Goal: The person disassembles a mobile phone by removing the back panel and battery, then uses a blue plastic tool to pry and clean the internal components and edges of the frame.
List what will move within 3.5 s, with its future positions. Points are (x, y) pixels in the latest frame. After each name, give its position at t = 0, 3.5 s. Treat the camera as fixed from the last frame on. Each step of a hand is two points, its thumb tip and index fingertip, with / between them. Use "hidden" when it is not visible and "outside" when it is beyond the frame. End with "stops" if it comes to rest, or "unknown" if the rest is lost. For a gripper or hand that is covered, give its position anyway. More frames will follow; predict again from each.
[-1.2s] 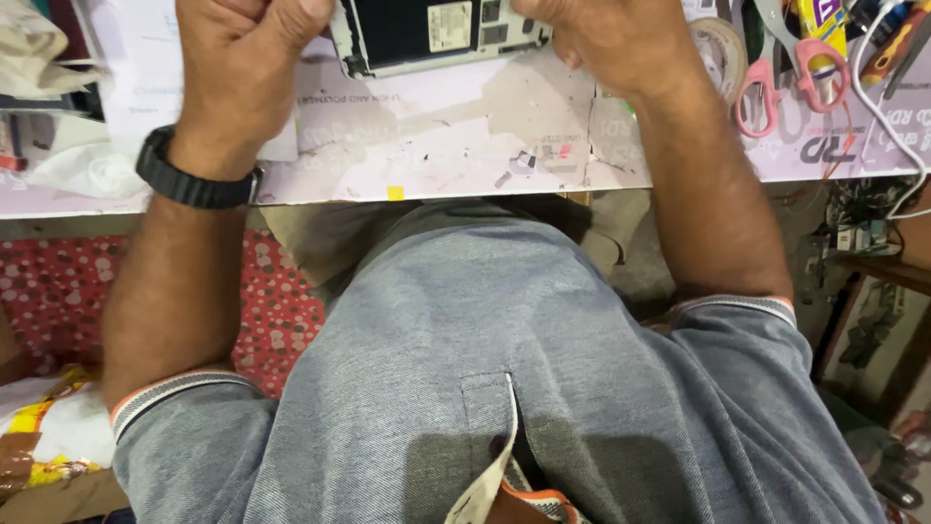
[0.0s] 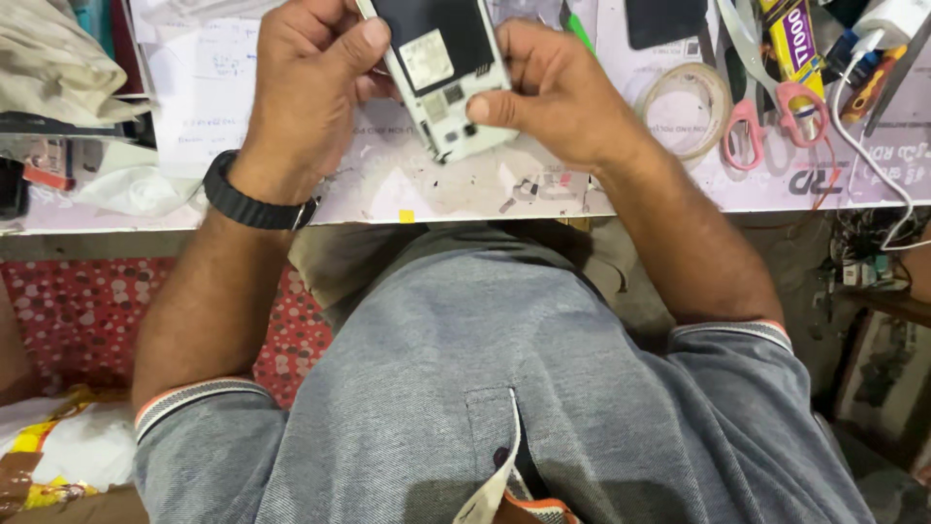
opened white smartphone: (439, 65) (431, 99)
right hand: (472, 96)/(463, 66) (546, 57)/(549, 47)

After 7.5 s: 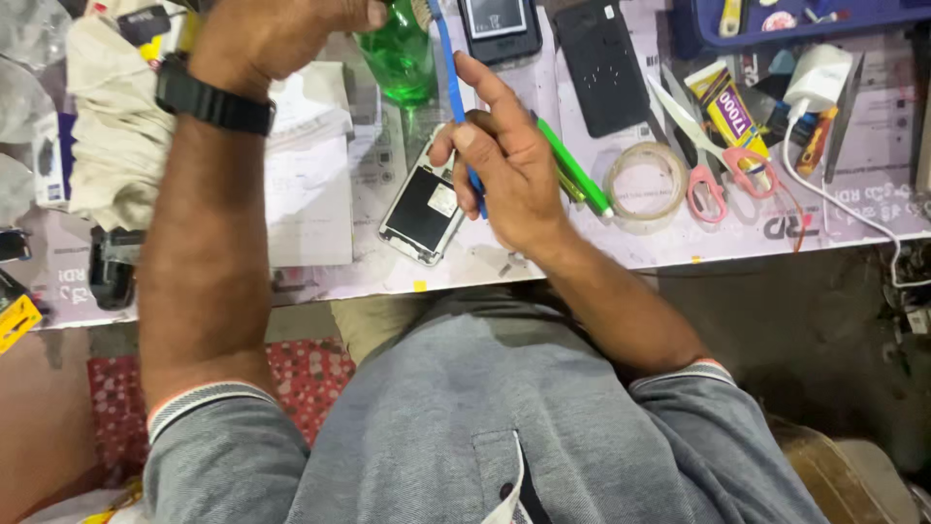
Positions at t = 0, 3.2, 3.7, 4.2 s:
blue toothbrush: (455, 95) (578, 140) (503, 169) (512, 148)
black phone battery: (495, 15) hidden hidden (414, 129)
right hand: (463, 129)/(462, 57) (582, 148)/(587, 117) (514, 188)/(508, 142) (511, 166)/(527, 112)

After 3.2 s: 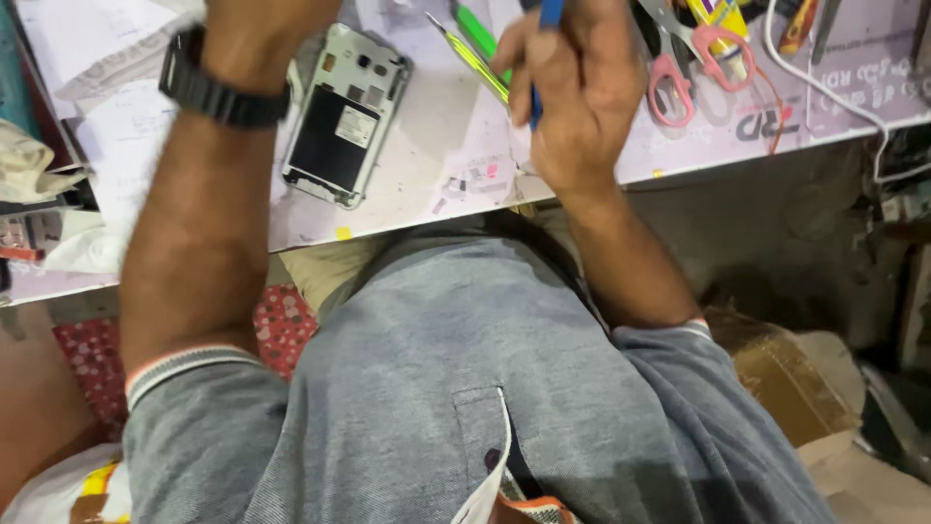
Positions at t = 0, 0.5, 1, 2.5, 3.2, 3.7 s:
blue toothbrush: (544, 29) (453, 76) (463, 46) (475, 80) (444, 86) (443, 89)
black phone battery: hidden hidden (313, 27) (317, 23) (349, 36) (351, 38)
right hand: (549, 41)/outside (468, 101)/(457, 39) (462, 71)/outside (484, 117)/(485, 77) (466, 109)/(449, 76) (472, 110)/(448, 85)

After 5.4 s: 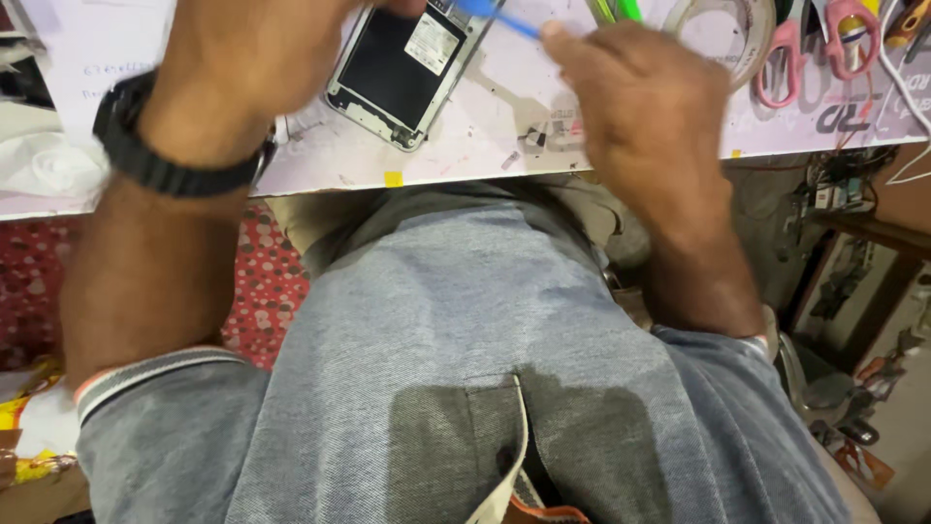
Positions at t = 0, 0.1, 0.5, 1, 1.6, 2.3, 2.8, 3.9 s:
opened white smartphone: (413, 55) (413, 55) (413, 55) (428, 1) (433, 6) (444, 14) stops
blue toothbrush: (532, 32) (502, 15) outside outside outside outside stops
black phone battery: hidden hidden (353, 5) (403, 75) (399, 79) (399, 77) (394, 79) (394, 69)
right hand: (577, 50)/(553, 35) (553, 50)/(532, 29) (561, 19)/outside (579, 5)/outside outside outside outside outside

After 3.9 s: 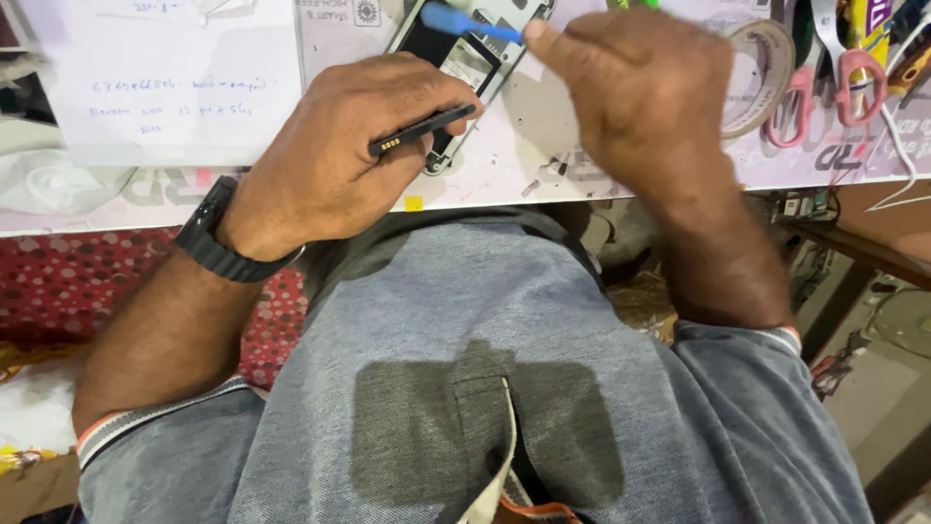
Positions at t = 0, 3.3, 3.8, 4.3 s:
blue toothbrush: (509, 33) hidden outside outside
black phone battery: (422, 130) (411, 134) (406, 134) (389, 121)
left hand: (414, 149)/(462, 110) (401, 153)/(455, 119) (391, 150)/(449, 119) (393, 139)/(452, 103)

